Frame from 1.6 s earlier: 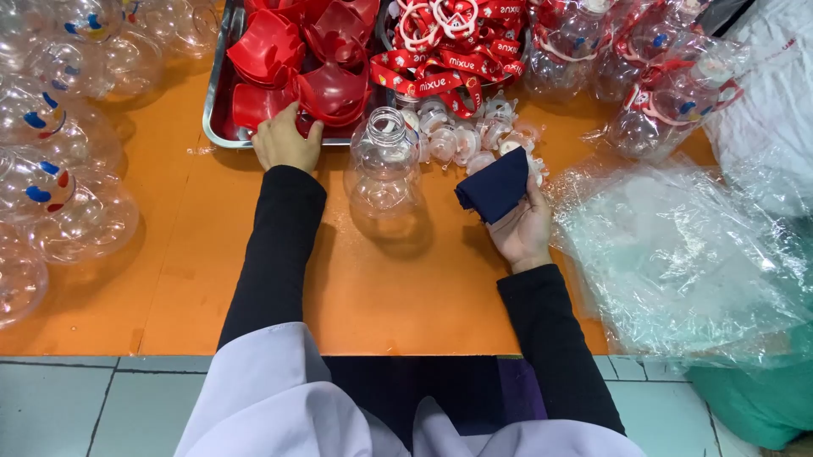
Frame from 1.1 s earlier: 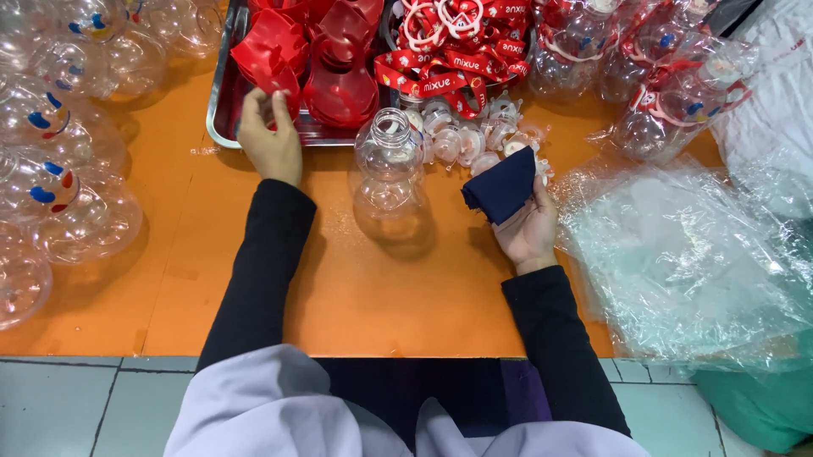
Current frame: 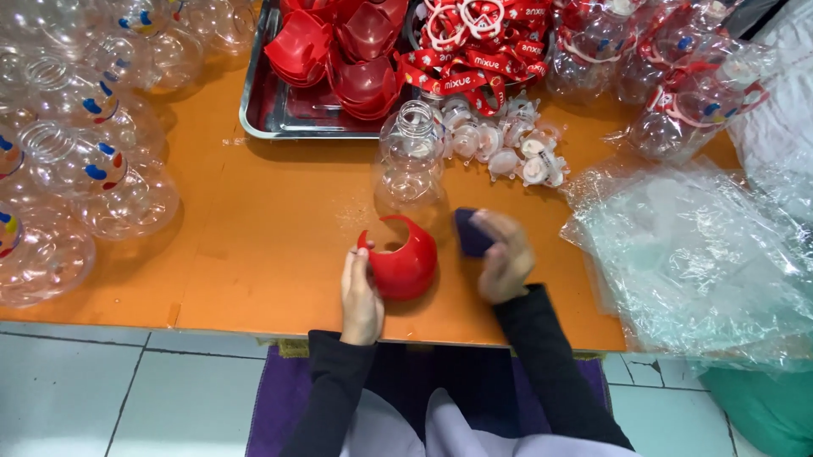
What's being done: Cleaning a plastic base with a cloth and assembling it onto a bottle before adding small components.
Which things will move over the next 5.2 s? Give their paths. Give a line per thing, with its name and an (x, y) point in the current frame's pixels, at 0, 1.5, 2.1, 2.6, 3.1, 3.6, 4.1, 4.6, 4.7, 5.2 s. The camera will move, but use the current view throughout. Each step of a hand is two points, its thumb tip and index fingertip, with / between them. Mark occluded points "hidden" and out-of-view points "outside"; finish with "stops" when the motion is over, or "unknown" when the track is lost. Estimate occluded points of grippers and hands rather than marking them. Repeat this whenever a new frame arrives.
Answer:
dark blue cloth: (473, 232) (432, 252) (494, 217) (406, 237) (403, 257) (395, 261) (402, 251) (418, 233) stops
red plastic base: (401, 261) (399, 276) (402, 268) (377, 260) (377, 250) (386, 242) (381, 242) (393, 263) (402, 264) (398, 272)
left hand: (363, 253)/(372, 247) (372, 258)/(376, 247) (358, 255)/(364, 240) (344, 249)/(352, 241) (330, 249)/(354, 234) (337, 247)/(360, 237) (337, 245)/(361, 233) (360, 251)/(373, 233) (366, 248)/(379, 229) (373, 260)/(384, 238)
right hand: (500, 252)/(476, 220) (426, 295)/(410, 269) (537, 231)/(524, 211) (381, 288)/(368, 265) (385, 311)/(370, 295) (373, 313)/(359, 297) (383, 302)/(367, 284) (406, 277)/(390, 252) (430, 253)/(416, 225) (416, 268)/(400, 241)

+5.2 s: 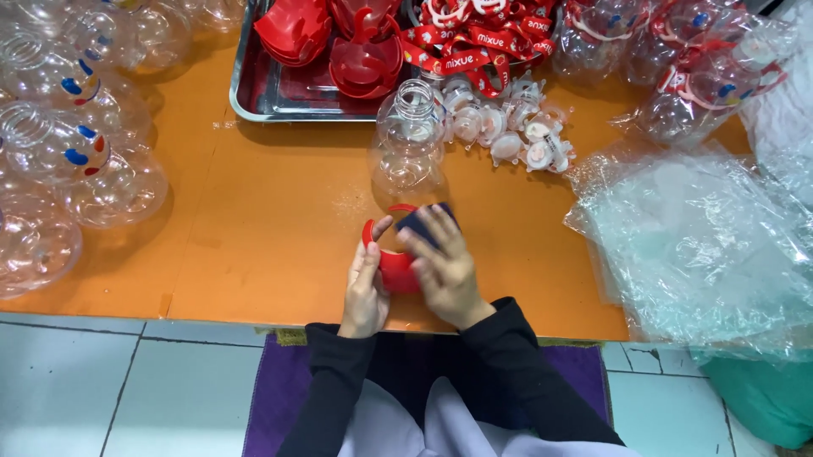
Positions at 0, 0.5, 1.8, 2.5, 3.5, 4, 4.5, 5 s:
dark blue cloth: (423, 223) (420, 243) (451, 227) (425, 250) (515, 198) (370, 273) (377, 264) (390, 263)
red plastic base: (398, 261) (386, 265) (413, 228) (412, 240) (410, 250) (406, 243) stops
left hand: (371, 250)/(383, 227) (357, 249)/(376, 228) (432, 243)/(393, 205) (429, 256)/(407, 222) (413, 261)/(365, 222) (367, 240)/(381, 211) (356, 212)/(391, 220) (349, 222)/(377, 233)
right hand: (416, 260)/(400, 231) (399, 292)/(384, 270) (454, 227)/(457, 204) (408, 283)/(398, 271) (552, 183)/(532, 170) (371, 309)/(359, 265) (366, 304)/(366, 255) (369, 310)/(369, 253)

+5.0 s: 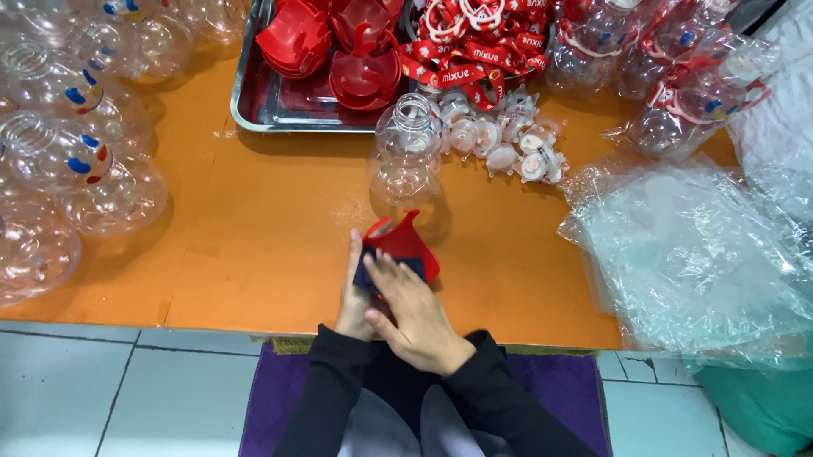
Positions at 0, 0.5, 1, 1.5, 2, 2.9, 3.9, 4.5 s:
dark blue cloth: (386, 269) (383, 264) (390, 264) (406, 259) (412, 255) (415, 274) (444, 248) (418, 221)
red plastic base: (403, 246) (403, 246) (399, 246) (388, 250) (390, 252) (392, 258) (391, 251) (391, 267)
left hand: (346, 228)/(373, 239) (353, 235)/(380, 225) (348, 227)/(382, 226) (350, 227)/(385, 235) (351, 220)/(391, 228) (352, 233)/(391, 226) (373, 252)/(375, 227) (364, 257)/(394, 239)
right hand: (365, 315)/(366, 259) (357, 297)/(362, 250) (351, 306)/(366, 251) (363, 307)/(380, 246) (369, 304)/(384, 241) (407, 320)/(390, 273) (464, 259)/(428, 233) (399, 252)/(392, 213)

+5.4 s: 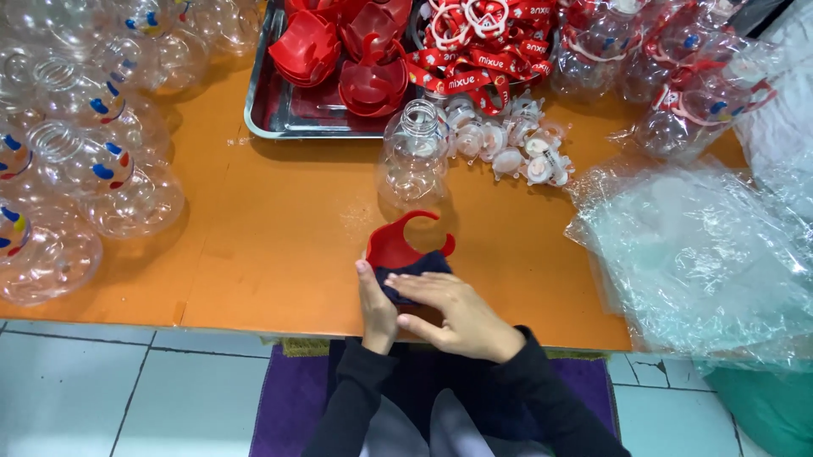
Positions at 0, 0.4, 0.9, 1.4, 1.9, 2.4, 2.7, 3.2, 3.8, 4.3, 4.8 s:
dark blue cloth: (414, 274) (407, 277) (507, 211) stops
red plastic base: (401, 248) (402, 250) (391, 254) (393, 254) (545, 147) (497, 155) (495, 157) (501, 154) (492, 160) (460, 158) (448, 156)
clear snowman-shaped bottle: (414, 155) (414, 155) (414, 155) (414, 155) (414, 155) (414, 155) (414, 155) (412, 181) (425, 182) (434, 200) (440, 202)
left hand: (363, 255)/(381, 229) (361, 257)/(388, 232) (342, 259)/(372, 227) (347, 268)/(366, 236) (389, 272)/(381, 227) (397, 227)/(369, 196) (449, 193)/(376, 126) (410, 212)/(394, 151) (423, 220)/(404, 161) (442, 248)/(419, 184) (440, 245)/(419, 185)
right hand: (396, 320)/(385, 287) (390, 317)/(383, 288) (527, 237)/(509, 199) (426, 256)/(423, 222) (565, 144)/(555, 140) (531, 156)/(529, 156) (529, 158)/(526, 157) (539, 155)/(546, 141) (530, 160)/(532, 145) (489, 159)/(490, 145) (469, 168)/(480, 137)

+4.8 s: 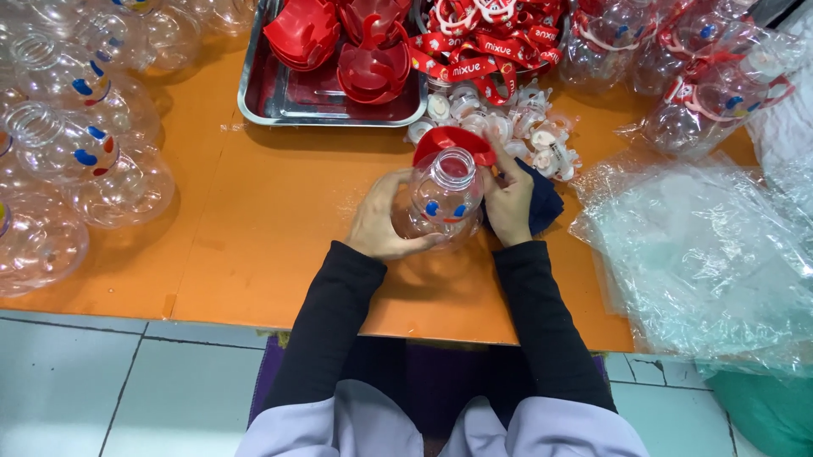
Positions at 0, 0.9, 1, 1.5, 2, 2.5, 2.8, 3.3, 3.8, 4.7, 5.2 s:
red plastic base: (453, 147) (454, 155) (450, 155) (442, 164) (443, 158) (444, 161) (444, 160) (445, 157) (447, 157) (444, 153) (436, 153)
clear snowman-shaped bottle: (445, 197) (454, 213) (452, 214) (453, 214) (447, 207) (449, 207) (447, 205) (449, 206) (450, 198) (448, 192) (446, 188)
left hand: (443, 241)/(423, 177) (449, 258)/(431, 176) (451, 258)/(434, 166) (459, 266)/(441, 172) (457, 252)/(435, 165) (459, 245)/(436, 168) (459, 244)/(435, 169) (462, 244)/(437, 166) (461, 236)/(432, 172) (465, 233)/(428, 177) (459, 226)/(423, 181)
right hand: (475, 160)/(488, 128) (480, 156)/(481, 137) (475, 160)/(475, 140) (463, 166)/(459, 143) (465, 167)/(460, 142) (466, 167)/(455, 142) (461, 165)/(459, 142) (462, 168)/(463, 135) (477, 166)/(464, 135) (477, 164)/(459, 135) (472, 166)/(454, 138)

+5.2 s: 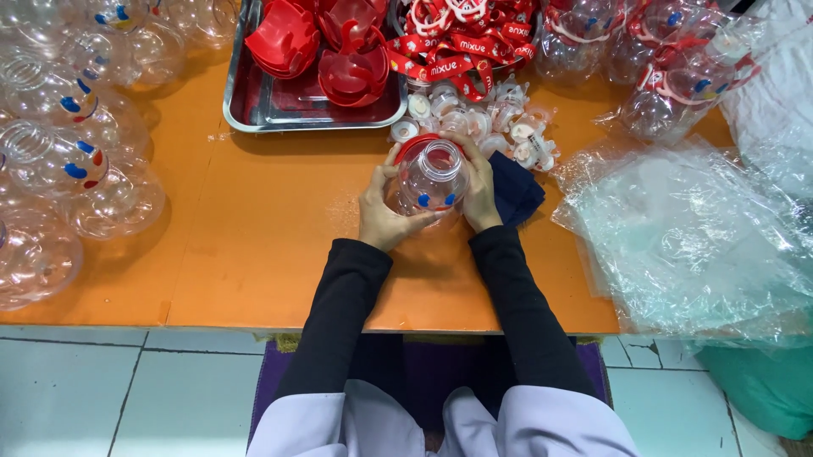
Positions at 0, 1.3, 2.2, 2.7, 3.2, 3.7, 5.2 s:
red plastic base: (419, 147) (414, 151) (427, 146) (421, 150) (419, 151) (423, 150) (405, 173)
clear snowman-shaped bottle: (431, 180) (429, 182) (432, 189) (430, 182) (433, 182) (433, 186) (405, 165)
left hand: (446, 217)/(408, 175) (447, 218)/(408, 179) (448, 221)/(410, 180) (445, 213)/(404, 179) (447, 214)/(408, 181) (446, 218)/(409, 180) (421, 190)/(379, 176)

